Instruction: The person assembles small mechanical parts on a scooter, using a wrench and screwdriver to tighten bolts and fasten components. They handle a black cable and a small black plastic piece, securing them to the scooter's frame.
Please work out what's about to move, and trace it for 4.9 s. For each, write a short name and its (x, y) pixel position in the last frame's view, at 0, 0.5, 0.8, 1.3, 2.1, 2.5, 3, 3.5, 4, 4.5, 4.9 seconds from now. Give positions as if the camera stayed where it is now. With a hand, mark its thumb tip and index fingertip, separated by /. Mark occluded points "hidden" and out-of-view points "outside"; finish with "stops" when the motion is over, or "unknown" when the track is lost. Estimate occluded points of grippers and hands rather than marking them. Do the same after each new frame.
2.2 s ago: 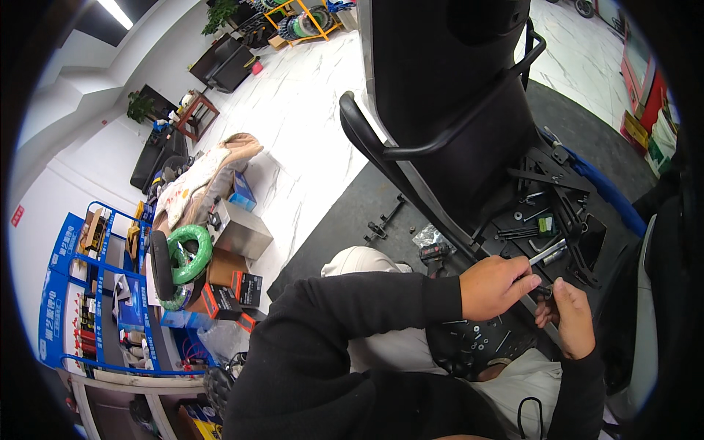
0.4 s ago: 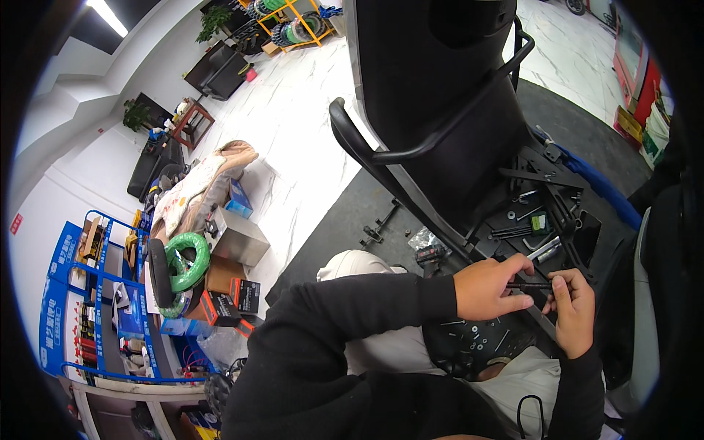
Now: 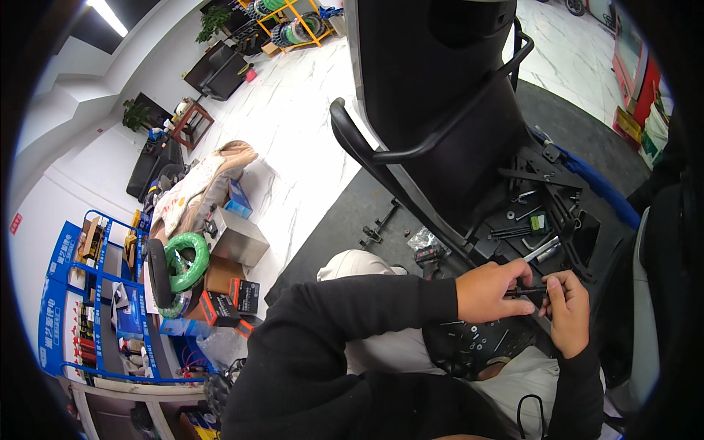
long black bolt: (528, 290) (533, 279) (536, 288) (526, 284) (529, 281) (534, 287) (533, 290) (532, 288) (530, 287) (528, 274) (531, 279)
left hand: (527, 301)/(522, 282) (526, 279)/(513, 284) (528, 286)/(512, 288) (516, 287)/(506, 288) (515, 288)/(505, 285) (522, 292)/(510, 286) (521, 292)/(508, 287) (520, 289)/(507, 284) (520, 286)/(507, 281) (520, 280)/(519, 263) (514, 284)/(510, 264)
right hand: (551, 279)/(544, 284) (555, 281)/(553, 272) (544, 290)/(542, 288) (543, 289)/(538, 285) (551, 279)/(543, 271) (547, 295)/(547, 274) (546, 290)/(538, 287) (552, 281)/(540, 283) (550, 283)/(539, 280) (547, 288)/(550, 272) (546, 292)/(550, 275)

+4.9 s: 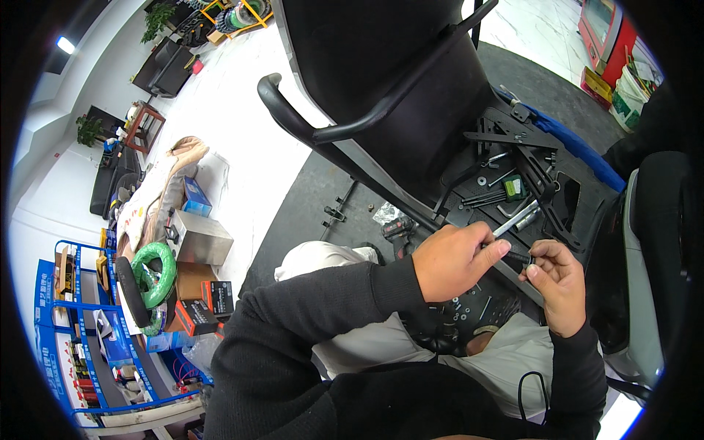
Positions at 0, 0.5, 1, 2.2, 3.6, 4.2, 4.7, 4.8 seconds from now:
left hand: (496, 263)/(489, 242) (501, 256)/(489, 250) (502, 255)/(487, 249) (503, 256)/(487, 250) (505, 255)/(488, 253) (507, 260)/(495, 254) (504, 248)/(490, 256) (505, 248)/(490, 255)
right hand: (532, 269)/(534, 251) (540, 264)/(539, 250) (533, 267)/(528, 256) (544, 248)/(527, 249) (541, 262)/(520, 258) (553, 250)/(529, 254) (547, 255)/(520, 261) (544, 259)/(518, 261)

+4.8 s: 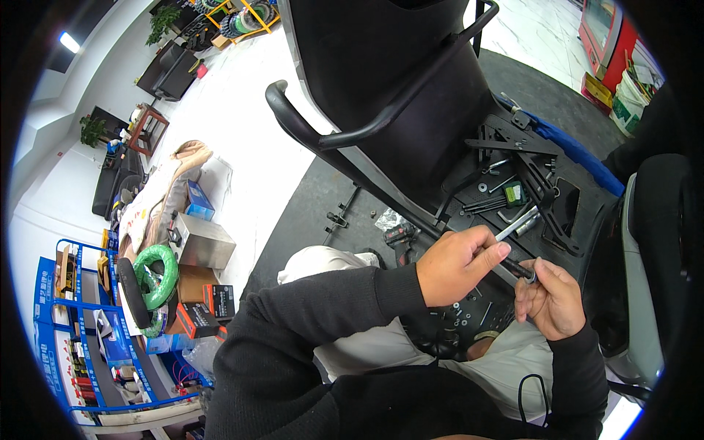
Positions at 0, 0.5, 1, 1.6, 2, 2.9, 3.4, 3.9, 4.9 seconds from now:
long black bolt: (515, 266) (517, 266) (511, 281) (508, 285) (509, 287) (512, 295) (514, 301) (502, 272) (510, 293)
left hand: (505, 252)/(490, 259) (504, 251)/(493, 258) (507, 271)/(498, 266) (506, 275)/(494, 266) (506, 280)/(496, 269) (506, 284)/(498, 273) (506, 280)/(500, 268) (486, 268)/(491, 268) (508, 313)/(495, 302)
right hand: (543, 262)/(517, 265) (541, 270)/(521, 256) (521, 274)/(501, 283) (522, 284)/(508, 284) (523, 288)/(506, 276) (519, 281)/(504, 291) (513, 286)/(502, 286) (509, 289)/(504, 273) (516, 299)/(514, 284)

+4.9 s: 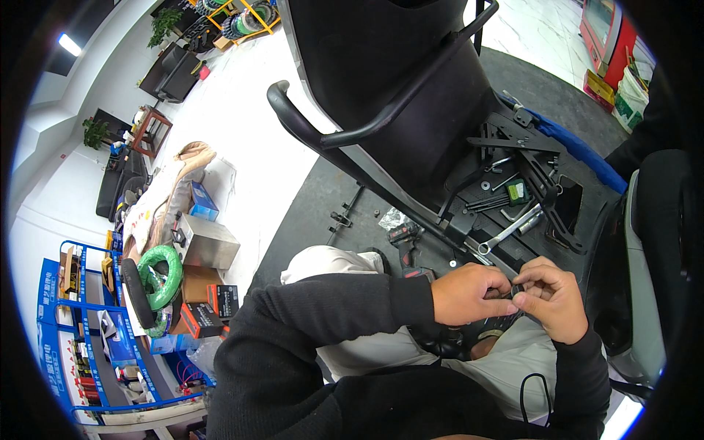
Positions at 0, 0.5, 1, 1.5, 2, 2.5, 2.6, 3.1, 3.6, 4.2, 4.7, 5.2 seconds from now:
long black bolt: (513, 291) (500, 295) (501, 290) (503, 288) (505, 286) (508, 278) (510, 276) (544, 259) (555, 239) (553, 247) (541, 253) (523, 257)
small dark hex nut: hidden hidden hidden hidden hidden hidden hidden hidden hidden hidden (494, 237) (492, 253)
left hand: (511, 311)/(499, 301) (509, 313)/(502, 292) (509, 307)/(512, 285) (512, 306)/(516, 281) (508, 300)/(515, 277) (497, 291)/(504, 270) (498, 290)/(505, 268) (492, 261)/(492, 248) (486, 209)/(493, 213) (478, 198)/(483, 193) (498, 251)/(501, 233) (494, 267)/(502, 249)
right hand: (519, 297)/(517, 282) (511, 301)/(512, 294) (511, 297)/(514, 293) (514, 295)/(521, 286) (521, 286)/(532, 275) (526, 282)/(528, 276) (526, 282)/(529, 276) (573, 258)/(565, 256) (583, 234)/(567, 240) (587, 240)/(569, 242) (576, 244)/(557, 248) (555, 257)/(545, 253)

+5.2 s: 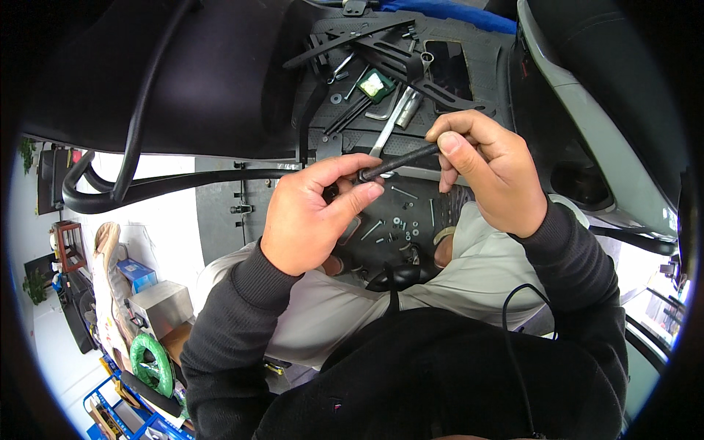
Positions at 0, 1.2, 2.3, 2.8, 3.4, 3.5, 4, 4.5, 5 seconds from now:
long black bolt: (401, 161) (401, 148) (400, 162) (375, 160) (362, 147) (365, 151) (361, 158) stops
small dark hex nut: (362, 176) (353, 166) (357, 175) (337, 171) hidden hidden hidden (328, 172) (333, 176)
left hand: (372, 191)/(373, 163) (360, 174)/(363, 152) (358, 191)/(360, 160) (346, 179)/(346, 155) (334, 173)/(331, 147) (337, 177)/(335, 151) (339, 181)/(338, 158) (340, 183)/(339, 159) (343, 186)/(341, 164)
right hand: (444, 142)/(431, 141) (449, 152)/(430, 131) (435, 141)/(433, 156) (418, 147)/(412, 149) (406, 142)/(393, 137) (403, 142)/(394, 145) (401, 144)/(396, 151) (406, 131)/(400, 151) (400, 142)/(399, 148)

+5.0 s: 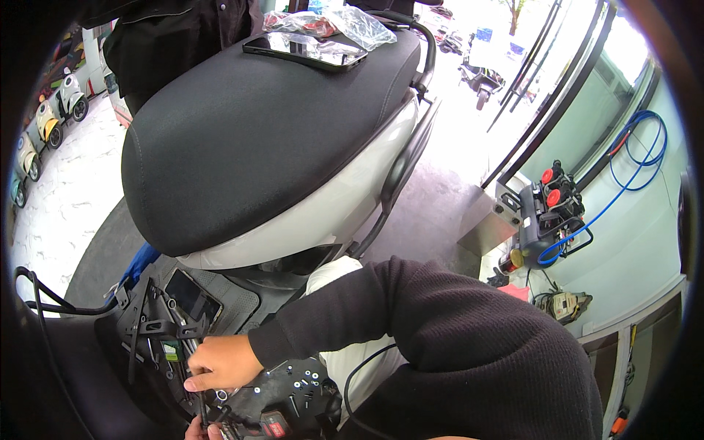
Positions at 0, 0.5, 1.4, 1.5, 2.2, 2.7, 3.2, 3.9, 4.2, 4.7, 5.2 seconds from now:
left hand: (212, 427)/(202, 416) (211, 427)/(204, 416) (209, 426)/(203, 415) (209, 426)/(204, 415) (220, 427)/(210, 418) (218, 427)/(210, 420) (217, 427)/(208, 420) (217, 427)/(208, 420) (217, 427)/(208, 420) (217, 425)/(210, 419) (222, 426)/(216, 420)
right hand: (200, 386)/(209, 382) (195, 389)/(200, 390) (209, 393)/(195, 387) (210, 393)/(197, 386) (211, 395)/(204, 385) (214, 395)/(209, 386) (216, 393)/(218, 385) (205, 397)/(211, 389) (210, 397)/(203, 392) (199, 400)/(211, 399) (207, 388)/(217, 378)

